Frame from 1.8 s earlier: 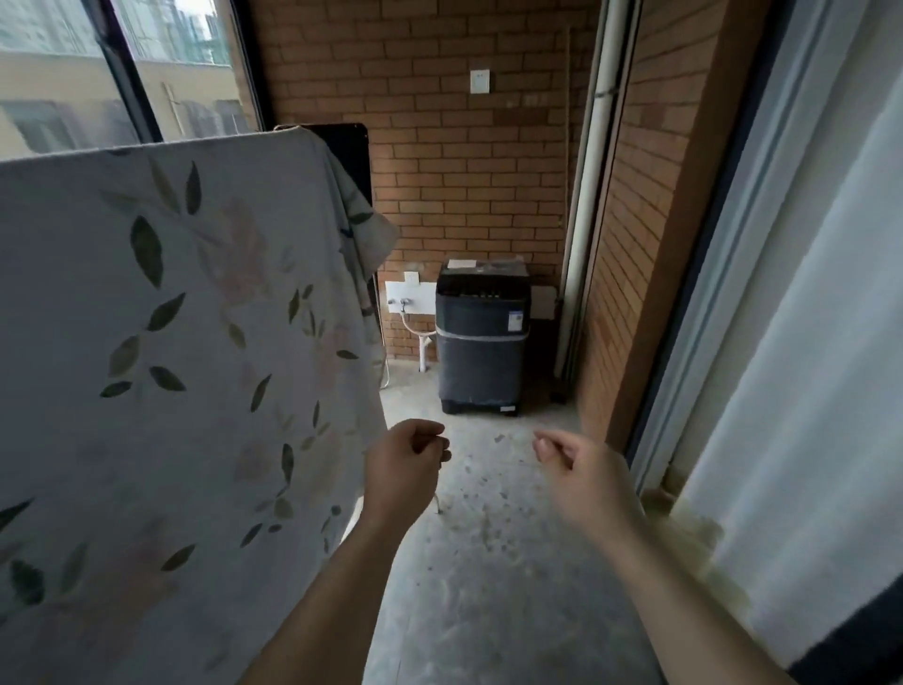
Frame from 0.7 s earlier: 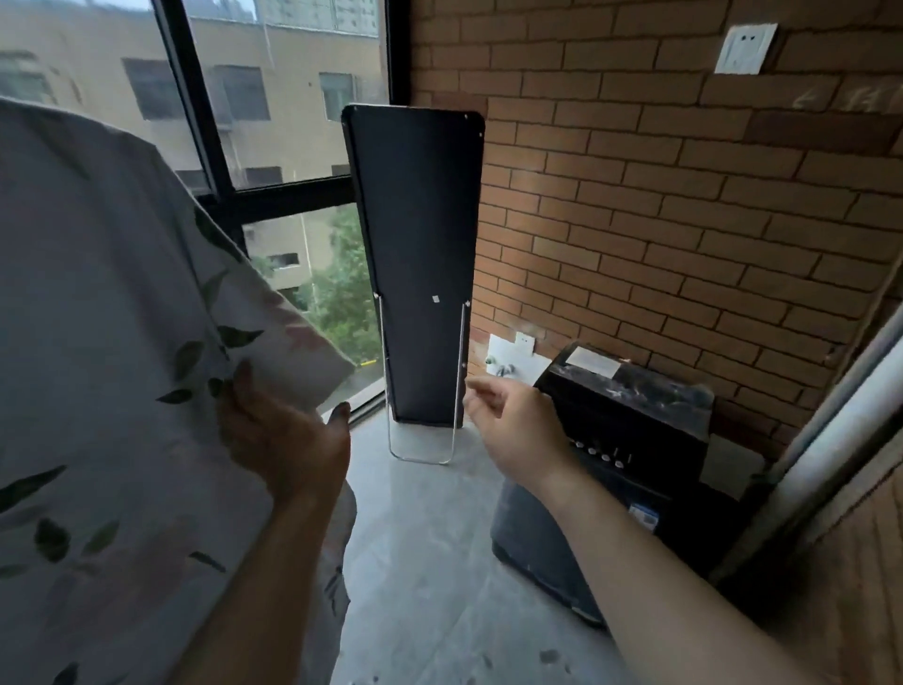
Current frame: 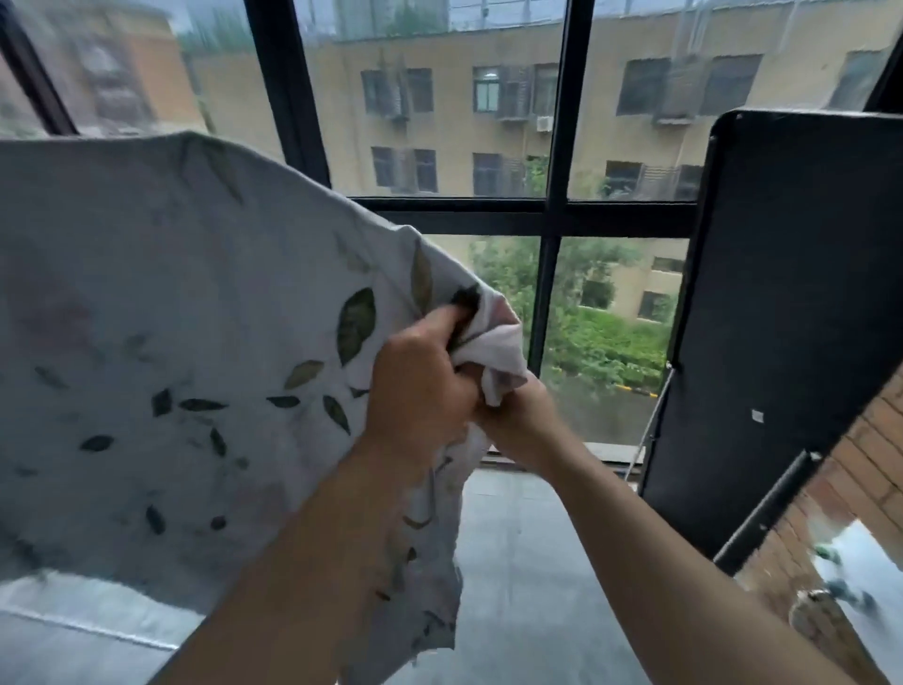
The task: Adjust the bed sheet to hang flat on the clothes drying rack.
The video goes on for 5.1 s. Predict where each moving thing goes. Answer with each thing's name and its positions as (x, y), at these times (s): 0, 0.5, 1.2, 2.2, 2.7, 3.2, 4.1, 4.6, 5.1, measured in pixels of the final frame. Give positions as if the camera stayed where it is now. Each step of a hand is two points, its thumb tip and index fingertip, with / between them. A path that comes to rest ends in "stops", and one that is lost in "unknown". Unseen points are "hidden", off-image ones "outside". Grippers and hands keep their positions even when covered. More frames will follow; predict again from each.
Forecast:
white floral bed sheet: (226, 367) (242, 304) (388, 310) (184, 283) (178, 268) (176, 254) (112, 270) (108, 272) (128, 289)
left hand: (474, 346)/(479, 309) (372, 234)/(395, 223) (302, 206)/(317, 172) (108, 120)/(75, 170) (62, 164)/(51, 118) (57, 129)/(43, 110) outside outside outside
right hand: (458, 395)/(462, 388) (439, 238)/(436, 228) (365, 210)/(337, 198) (108, 142)/(93, 124) (141, 168)/(108, 155) (123, 131)/(106, 97) outside/(3, 113) outside outside

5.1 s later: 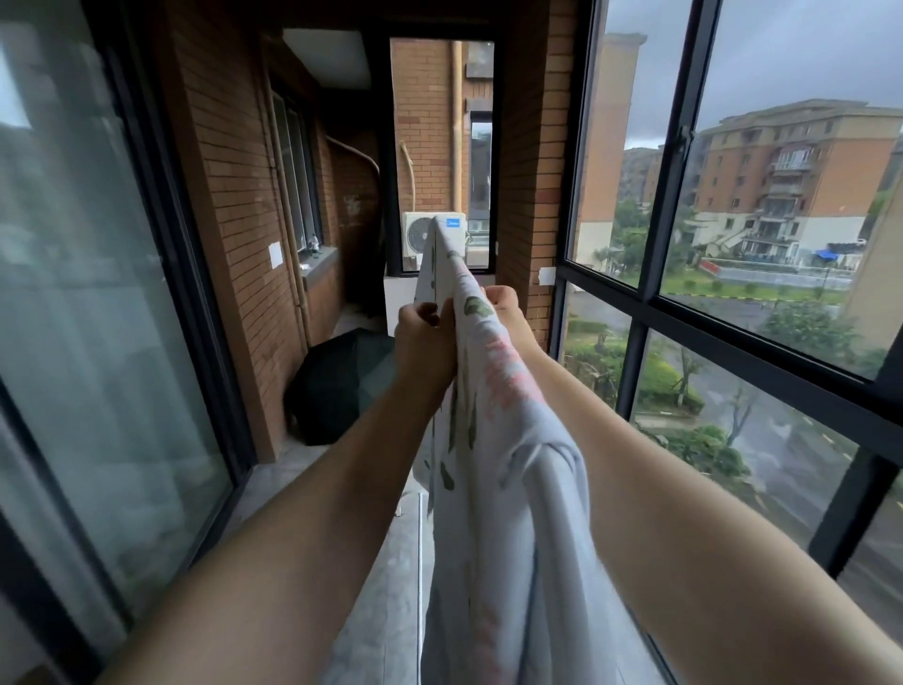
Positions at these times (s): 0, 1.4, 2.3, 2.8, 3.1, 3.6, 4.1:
white floral bed sheet: (483, 438) outside outside outside outside outside outside
left hand: (455, 303)/(452, 318) (501, 510)/(473, 545) (502, 488)/(491, 500) (418, 474)/(445, 494) (428, 483)/(446, 505) (565, 491)/(565, 458) (624, 476)/(639, 461)
right hand: (469, 293)/(476, 300) (547, 533)/(559, 530) (560, 519)/(596, 438) (592, 498)/(659, 502) (627, 496)/(651, 469) (598, 553)/(610, 526) (679, 526)/(675, 545)

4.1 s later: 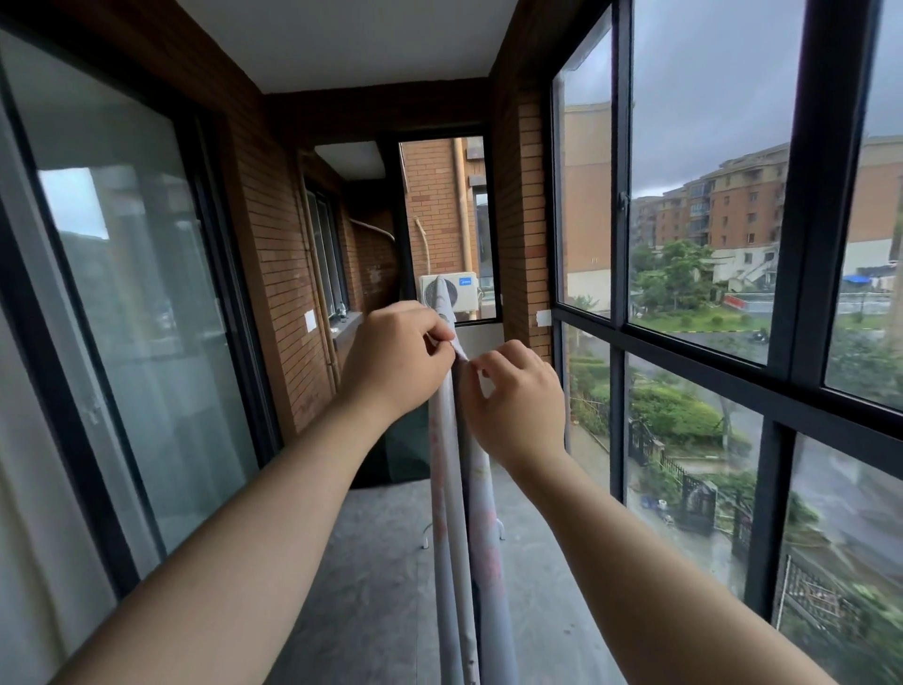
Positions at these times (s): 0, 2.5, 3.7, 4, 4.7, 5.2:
white floral bed sheet: (454, 459) (452, 558) outside outside outside (376, 511)
left hand: (446, 338)/(452, 334) outside outside outside outside outside
right hand: (473, 359)/(477, 370) outside outside outside outside outside

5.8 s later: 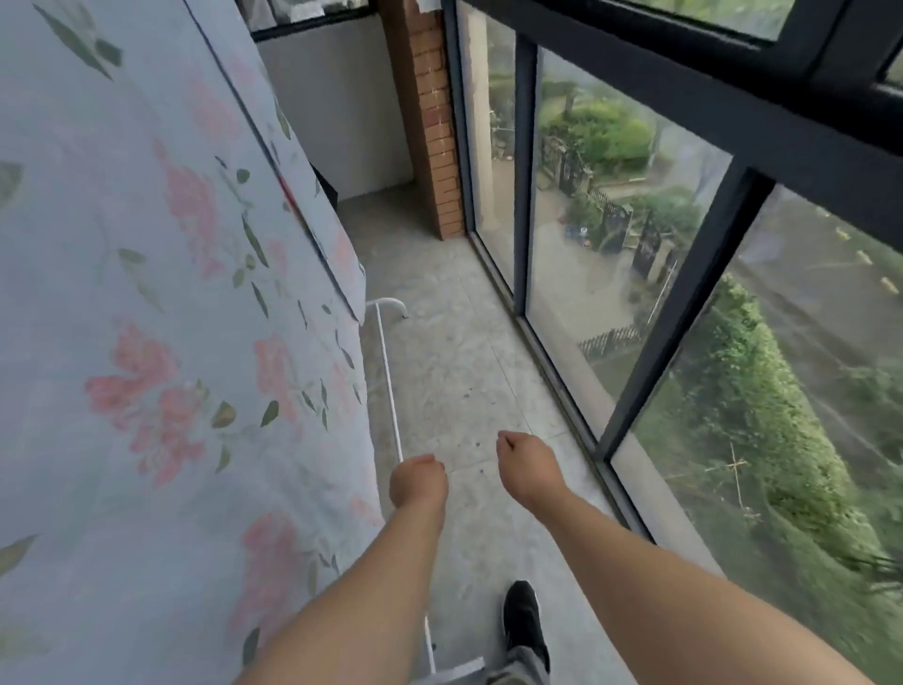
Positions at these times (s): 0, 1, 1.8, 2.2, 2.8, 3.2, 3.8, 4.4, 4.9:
white floral bed sheet: (176, 339) (176, 339) (176, 339) (176, 339) (176, 339) (176, 339) (176, 339) (176, 339) (332, 278)
left hand: (440, 471)/(440, 459) (380, 173)/(376, 165) (345, 143)/(343, 143) (312, 136)/(311, 140) (293, 164)/(291, 174) (317, 159)/(313, 170) (332, 194)/(333, 206) (359, 266)/(356, 269) (355, 275)/(351, 273)
right hand: (506, 436)/(507, 454) (423, 141)/(429, 134) (372, 101)/(374, 97) (331, 98)/(330, 107) (267, 125)/(274, 117) (268, 146)/(275, 150) (288, 198)/(293, 202) (327, 284)/(331, 286) (336, 283)/(337, 281)

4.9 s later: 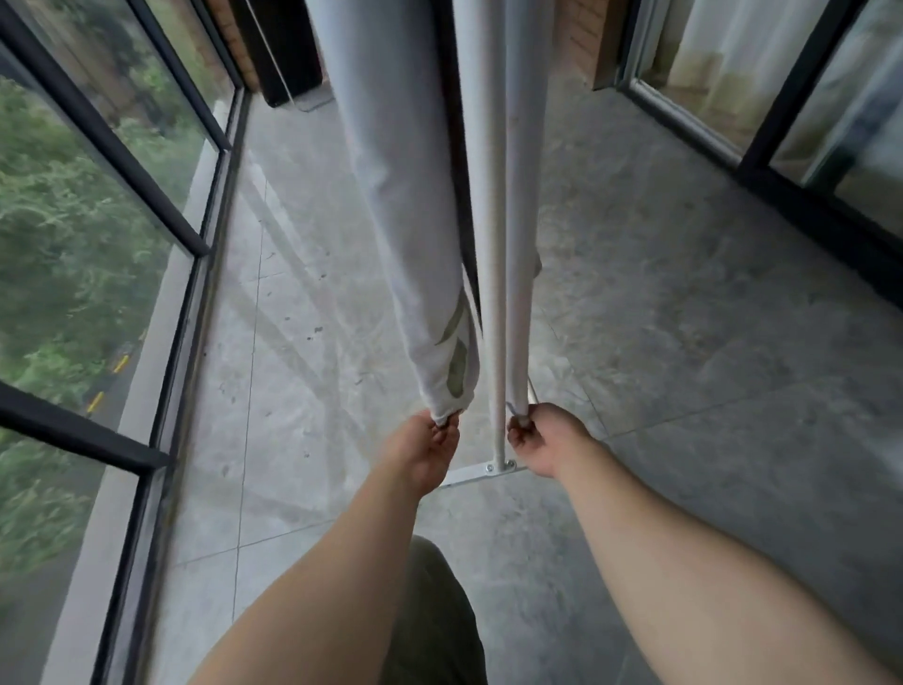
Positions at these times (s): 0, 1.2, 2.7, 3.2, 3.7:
white floral bed sheet: (423, 184) (439, 139) outside stops
left hand: (448, 421)/(456, 412) (485, 430)/(490, 421) unknown
right hand: (524, 430)/(512, 413) (506, 418)/(502, 425) outside outside outside

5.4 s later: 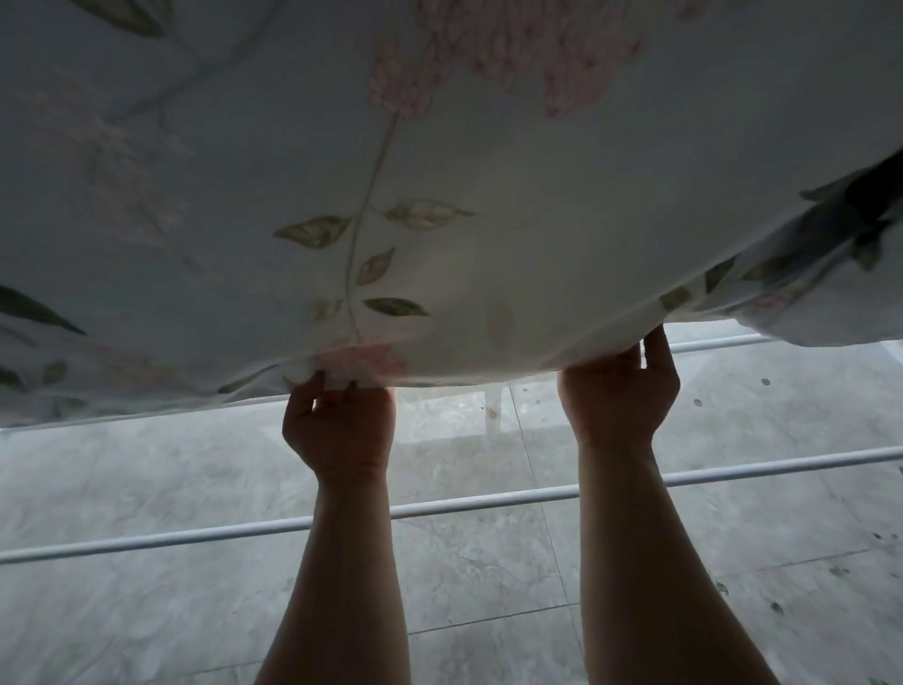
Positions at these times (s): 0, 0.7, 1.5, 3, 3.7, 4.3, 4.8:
white floral bed sheet: (451, 198) (457, 190) (428, 165) (338, 184) (308, 171) (233, 228) (277, 203)
left hand: (343, 365)/(328, 341) (329, 337)/(343, 327) (280, 332)/(302, 315) (199, 342)/(235, 372) (56, 370)/(39, 365) (18, 391)/(18, 386) (32, 380)/(33, 381)
right hand: (637, 310)/(625, 286) (646, 313)/(623, 299) (594, 330)/(576, 306) (416, 333)/(415, 317) (323, 354)/(334, 341) (201, 379)/(221, 341) (207, 384)/(222, 364)

